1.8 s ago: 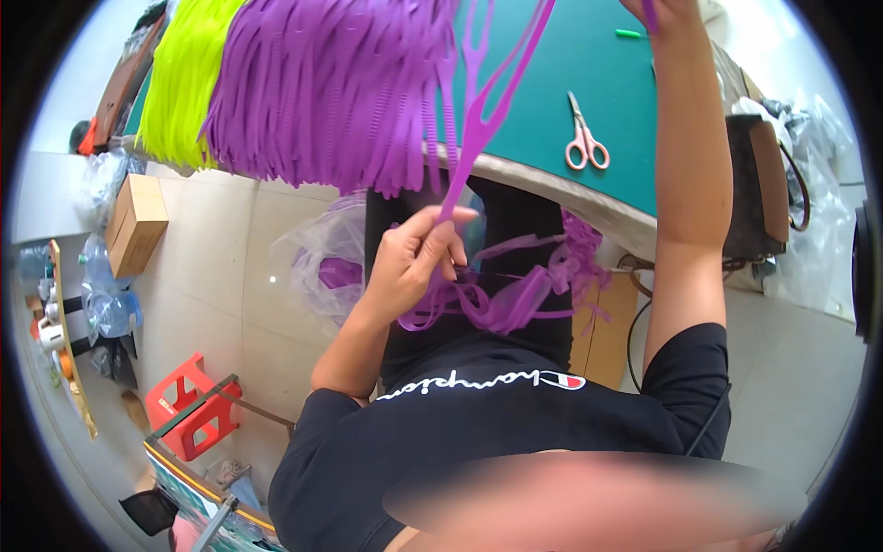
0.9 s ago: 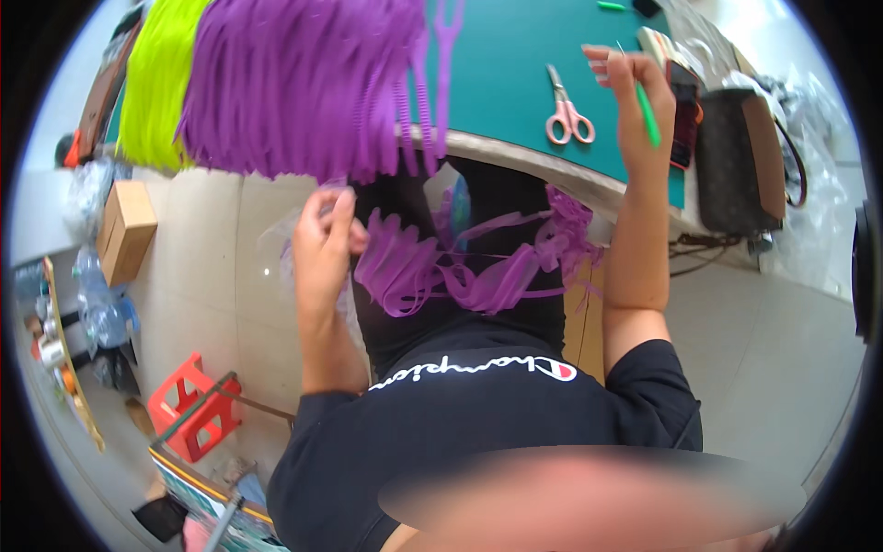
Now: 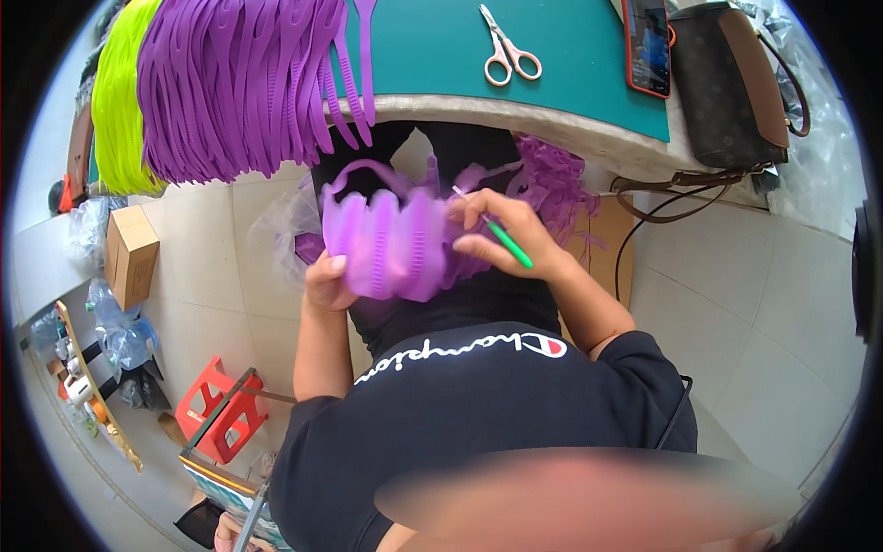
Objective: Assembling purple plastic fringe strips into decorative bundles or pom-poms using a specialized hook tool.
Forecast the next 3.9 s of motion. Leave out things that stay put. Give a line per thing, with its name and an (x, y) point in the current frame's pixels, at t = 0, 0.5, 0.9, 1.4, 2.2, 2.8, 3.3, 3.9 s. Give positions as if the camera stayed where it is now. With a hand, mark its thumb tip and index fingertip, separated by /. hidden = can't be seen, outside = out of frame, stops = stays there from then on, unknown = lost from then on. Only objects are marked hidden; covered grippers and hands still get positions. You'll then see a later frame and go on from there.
green-handled hook tool: (502, 237) (550, 221) (544, 212) (530, 196) (534, 218) (610, 152) (513, 250) (517, 214)
bundle of purple plastic strips: (389, 246) (444, 211) (412, 195) (403, 191) (407, 190) (414, 206) (399, 195) (400, 189)
left hand: (354, 264)/(375, 222) (431, 212)/(451, 186) (437, 203)/(432, 172) (426, 188)/(424, 168) (425, 194)/(427, 176) (443, 231)/(442, 208) (435, 183)/(433, 175) (445, 196)/(441, 182)
right hand: (462, 241)/(477, 224) (489, 208)/(522, 201) (502, 188)/(492, 169) (488, 189)/(481, 189) (493, 180)/(493, 175) (567, 149)/(560, 146) (466, 216)/(465, 205) (470, 198)/(490, 195)

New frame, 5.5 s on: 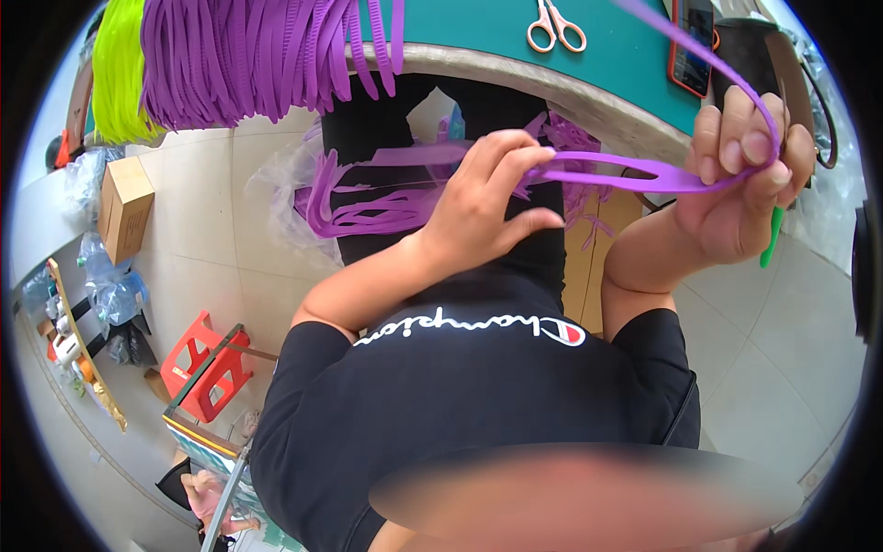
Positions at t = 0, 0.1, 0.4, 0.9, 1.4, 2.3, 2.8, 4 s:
green-handled hook tool: (771, 237) (778, 253) hidden hidden hidden hidden (522, 197) (703, 108)
bundle of purple plastic strips: (370, 207) (370, 207) (370, 207) (370, 207) (370, 207) (370, 207) (379, 203) (391, 220)
purple plastic strip: (614, 171) (609, 168) (608, 182) (621, 180) (564, 96) outside hidden hidden
left hand: (553, 216)/(548, 158) (552, 173)/(546, 129) (488, 144)/(487, 144) (347, 128)/(349, 127) (369, 134)/(366, 120) (291, 126)/(262, 104) (336, 205)/(339, 204) (368, 274)/(399, 221)
right hand: (779, 176)/(777, 184) (796, 215)/(789, 208) (842, 268)/(831, 255) unknown

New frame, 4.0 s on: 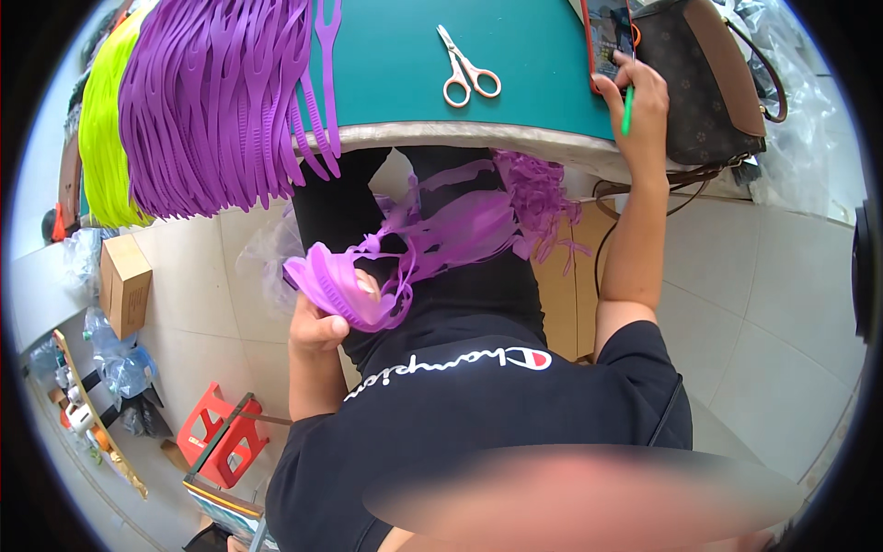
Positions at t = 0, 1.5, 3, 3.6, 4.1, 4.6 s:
green-handled hook tool: (628, 108) (491, 195) (469, 261) (548, 269) (670, 243) (504, 266)
bundle of purple plastic strips: (352, 283) (381, 216) (380, 219) (403, 247) (413, 261) (394, 230)
left hand: (338, 331)/(358, 283) (405, 225)/(395, 199) (400, 214)/(397, 214) (377, 234)/(363, 203) (305, 242)/(320, 229) (398, 242)/(375, 204)
right hand: (601, 76)/(625, 79) (443, 205)/(438, 205) (431, 236)/(432, 226) (489, 285)/(530, 260) (629, 209)/(657, 220) (464, 249)/(476, 257)

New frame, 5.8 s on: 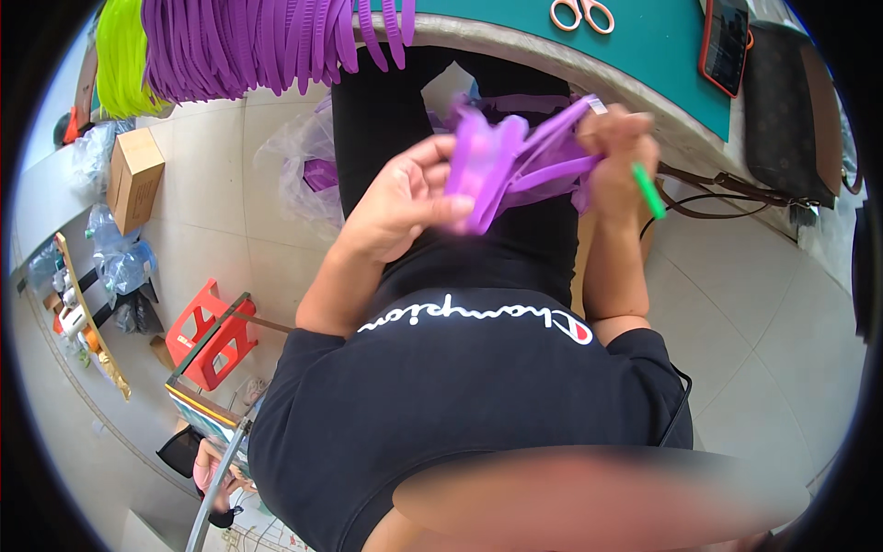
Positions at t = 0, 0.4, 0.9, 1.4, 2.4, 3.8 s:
green-handled hook tool: (647, 190) (668, 197) (554, 248) (543, 238) (732, 268) (573, 234)
bundle of purple plastic strips: (490, 166) (477, 175) (462, 140) (460, 142) (523, 192) (467, 159)
left hand: (467, 209)/(473, 152) (461, 200)/(473, 172) (486, 139)/(478, 130) (490, 150)/(480, 140) (382, 149)/(385, 138) (486, 182)/(491, 148)
right hand: (650, 125)/(612, 154) (646, 184)/(627, 219) (493, 212)/(525, 213) (485, 191)/(519, 208) (733, 259)/(706, 264) (518, 224)/(539, 234)

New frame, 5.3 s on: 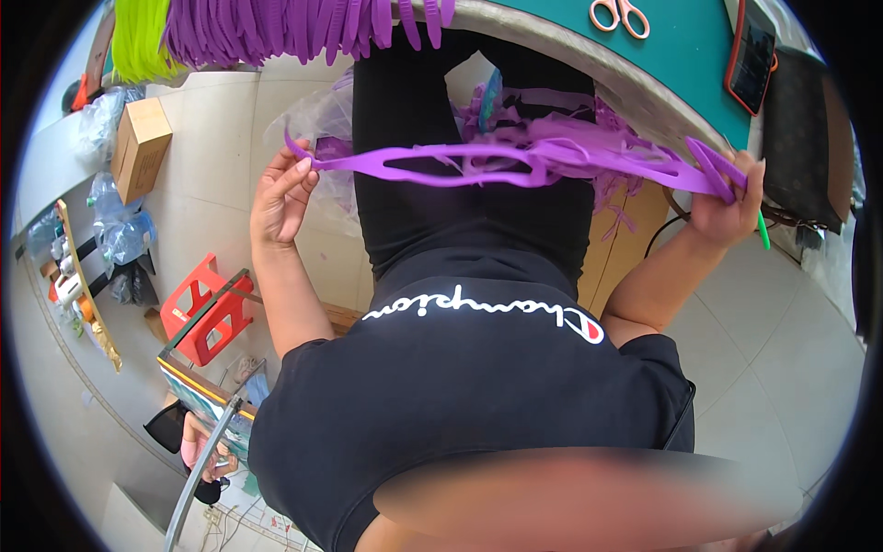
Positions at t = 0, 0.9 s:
green-handled hook tool: (762, 228) (452, 163)
bundle of purple plastic strips: (504, 163) (413, 175)
left hand: (307, 165)/(306, 144) (327, 152)/(305, 145)
right hand: (756, 162)/(736, 188) (418, 149)/(419, 141)

